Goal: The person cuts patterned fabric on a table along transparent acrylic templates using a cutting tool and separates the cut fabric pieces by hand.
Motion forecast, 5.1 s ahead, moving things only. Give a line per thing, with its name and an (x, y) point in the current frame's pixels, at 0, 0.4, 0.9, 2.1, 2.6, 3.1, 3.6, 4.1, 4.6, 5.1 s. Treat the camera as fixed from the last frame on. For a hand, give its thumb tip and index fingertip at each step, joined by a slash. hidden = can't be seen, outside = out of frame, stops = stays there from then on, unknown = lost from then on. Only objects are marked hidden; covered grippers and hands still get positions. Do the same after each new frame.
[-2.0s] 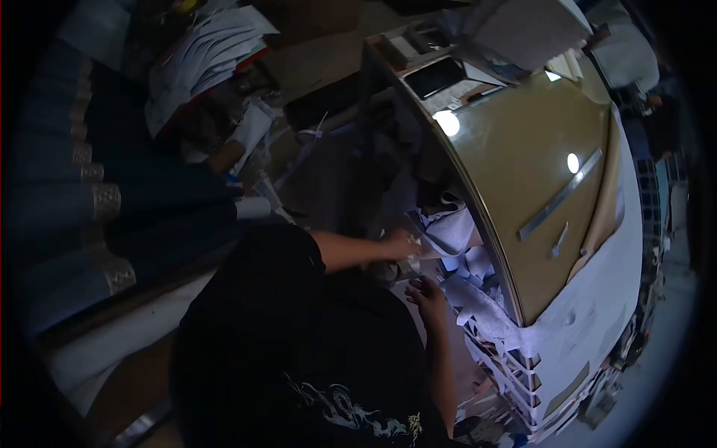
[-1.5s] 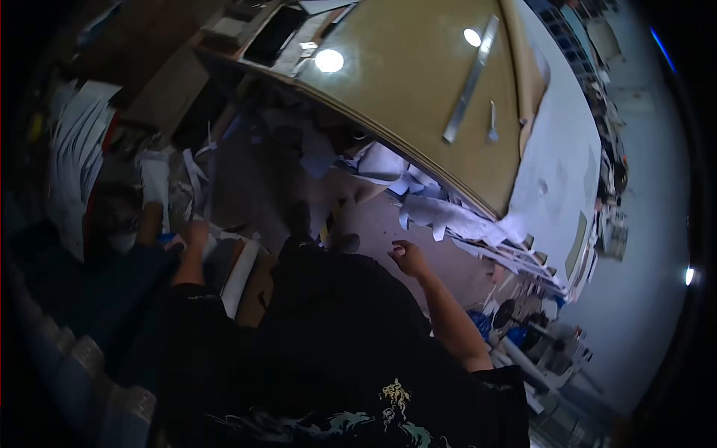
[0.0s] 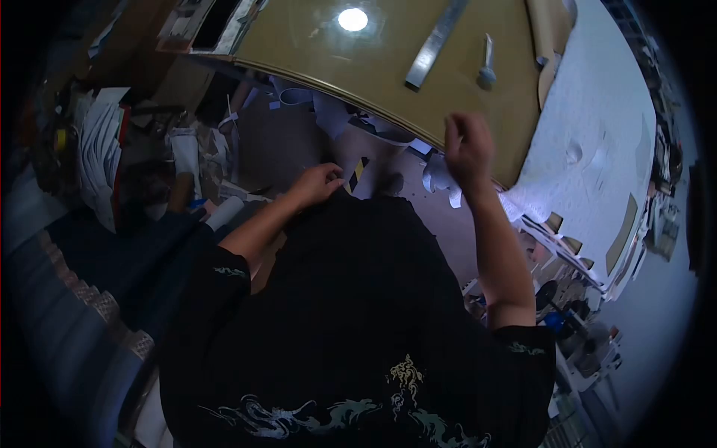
left hand: (342, 183)/(340, 171) (327, 204)/(325, 198) (341, 286)/(338, 284) (341, 277)/(342, 277) (342, 279)/(343, 280) (326, 272)/(328, 272) (318, 247)/(318, 247) (320, 253)/(319, 252) (403, 263)/(395, 252) (422, 237)/(419, 224)
right hand: (443, 122)/(449, 116) (407, 173)/(408, 167) (408, 146)/(404, 141) (383, 196)/(388, 192) (383, 198)/(386, 196) (376, 214)/(384, 211) (407, 213)/(413, 212) (451, 246)/(452, 242) (479, 280)/(478, 277) (462, 278)/(461, 277)

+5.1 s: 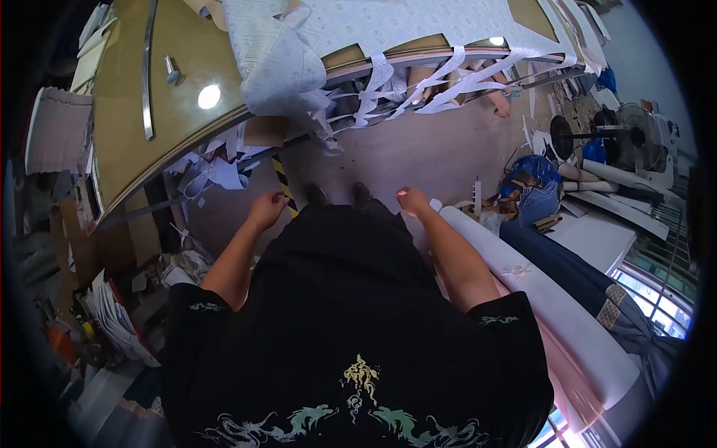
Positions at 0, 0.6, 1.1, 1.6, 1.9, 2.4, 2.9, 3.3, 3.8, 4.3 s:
long steel ruler: (147, 65) (147, 65) (147, 65) (142, 47) (131, 60) (109, 89) (94, 104) (97, 119) stops
gray-handled cutting tool: (170, 71) (170, 71) (170, 71) (170, 71) (170, 67) (174, 64) (241, 29) (336, 24) (368, 29) (368, 13)
large pale patterned fabric sheet: (375, 25) (375, 25) (375, 25) (375, 25) (375, 25) (375, 25) (375, 25) outside outside outside
left hand: (286, 200)/(281, 192) (284, 176)/(285, 168) (250, 95)/(251, 85) (148, 103)/(139, 102) (125, 127)/(119, 130) (109, 157)/(109, 160) (98, 160)/(93, 162) (219, 10)/(211, 10) (242, 8)/(226, 8) (105, 92)/(118, 84)
right hand: (394, 196)/(396, 195) (362, 170)/(366, 166) (353, 76)/(349, 73) (223, 58)/(220, 55) (163, 77)/(158, 62) (168, 67)/(167, 54) (226, 29)/(223, 25) (317, 22)/(314, 16) (356, 23)/(357, 13) (344, 15)/(350, 6)

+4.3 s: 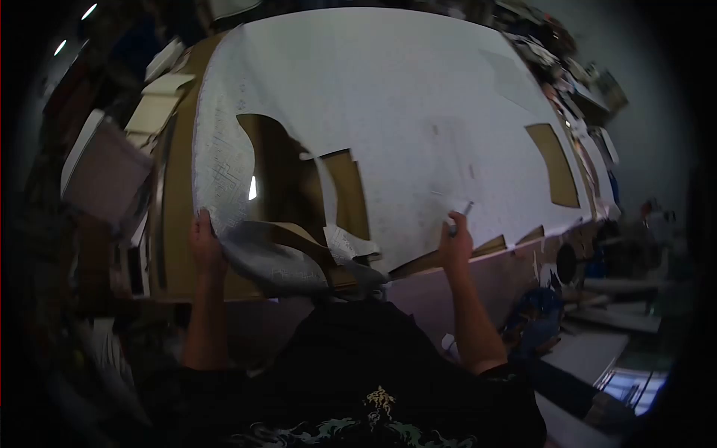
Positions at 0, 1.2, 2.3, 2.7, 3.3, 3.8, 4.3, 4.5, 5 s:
gray-handled cutting tool: (459, 220) (442, 260) (455, 222) stops
large pale patterned fabric sheet: (387, 129) (403, 172) stops
clear acrylic template with center line: (448, 159) (448, 159) (404, 198) stops
left hand: (198, 210)/(212, 205) (381, 244)/(378, 211) (398, 210)/(394, 178) stops
right hand: (444, 223)/(450, 214) (426, 267)/(430, 255) (441, 239)/(449, 219) (442, 242)/(448, 221) stops

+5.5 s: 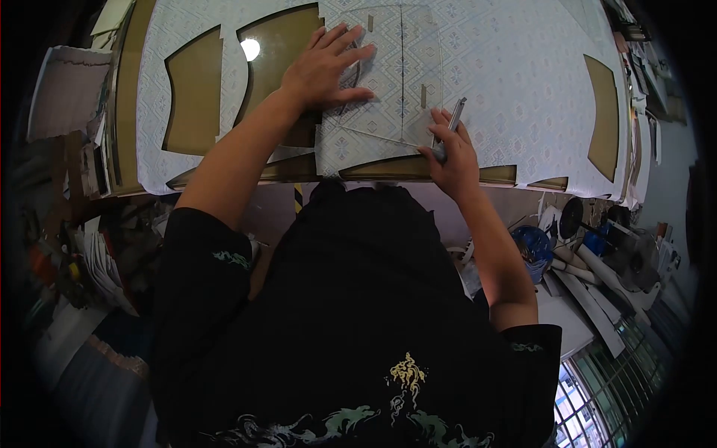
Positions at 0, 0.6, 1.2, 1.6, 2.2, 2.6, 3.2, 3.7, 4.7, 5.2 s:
left hand: (369, 93)/(371, 49) (368, 92)/(371, 48) (369, 92)/(371, 47) (369, 93)/(371, 46) (367, 93)/(368, 48) (386, 90)/(390, 56) (396, 129)/(432, 51) (398, 130)/(434, 51) (398, 126)/(428, 51) (392, 127)/(430, 53)

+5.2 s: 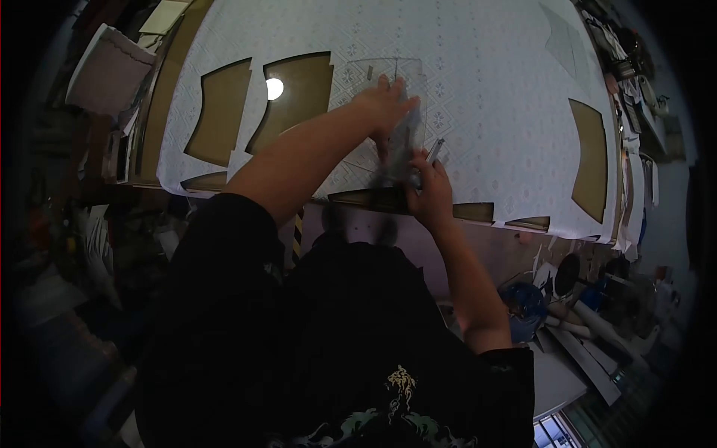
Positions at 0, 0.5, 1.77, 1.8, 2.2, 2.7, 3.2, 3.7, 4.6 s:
gray-handled cutting tool: (428, 160) (443, 203) (431, 206) (432, 207) (437, 201) (438, 205) (434, 188) (432, 188) (431, 218)
left hand: (378, 161)/(415, 100) (378, 156)/(414, 97) (370, 144)/(399, 90) (370, 144)/(400, 92) (371, 157)/(398, 97) (370, 158)/(406, 97) unknown
right hand: (407, 184)/(413, 165) (424, 209)/(428, 197) (427, 206)/(428, 194) (428, 206)/(428, 194) (431, 200)/(432, 189) (432, 202)/(434, 193) (427, 190)/(426, 183) (424, 192)/(422, 185) (422, 217)/(423, 208)

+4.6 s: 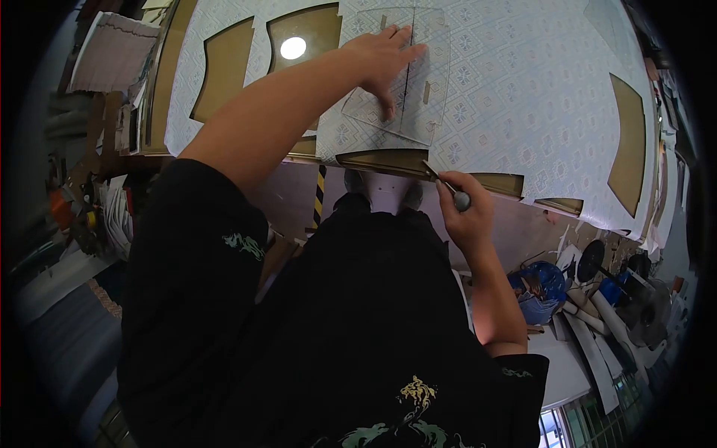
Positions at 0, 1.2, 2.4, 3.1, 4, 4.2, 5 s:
gray-handled cutting tool: (449, 188) (443, 167) (470, 154) (471, 129) (465, 140) (460, 135) (464, 29)
left hand: (381, 111)/(421, 44) (387, 114)/(427, 47) (385, 115)/(430, 49) (387, 113)/(436, 51) (385, 109)/(429, 48) stops
right hand: (439, 185)/(441, 175) (438, 158)/(444, 158) (461, 148)/(469, 143) (471, 134)/(466, 126) (460, 131)/(464, 132) (454, 126)/(460, 129) (457, 25)/(464, 28)

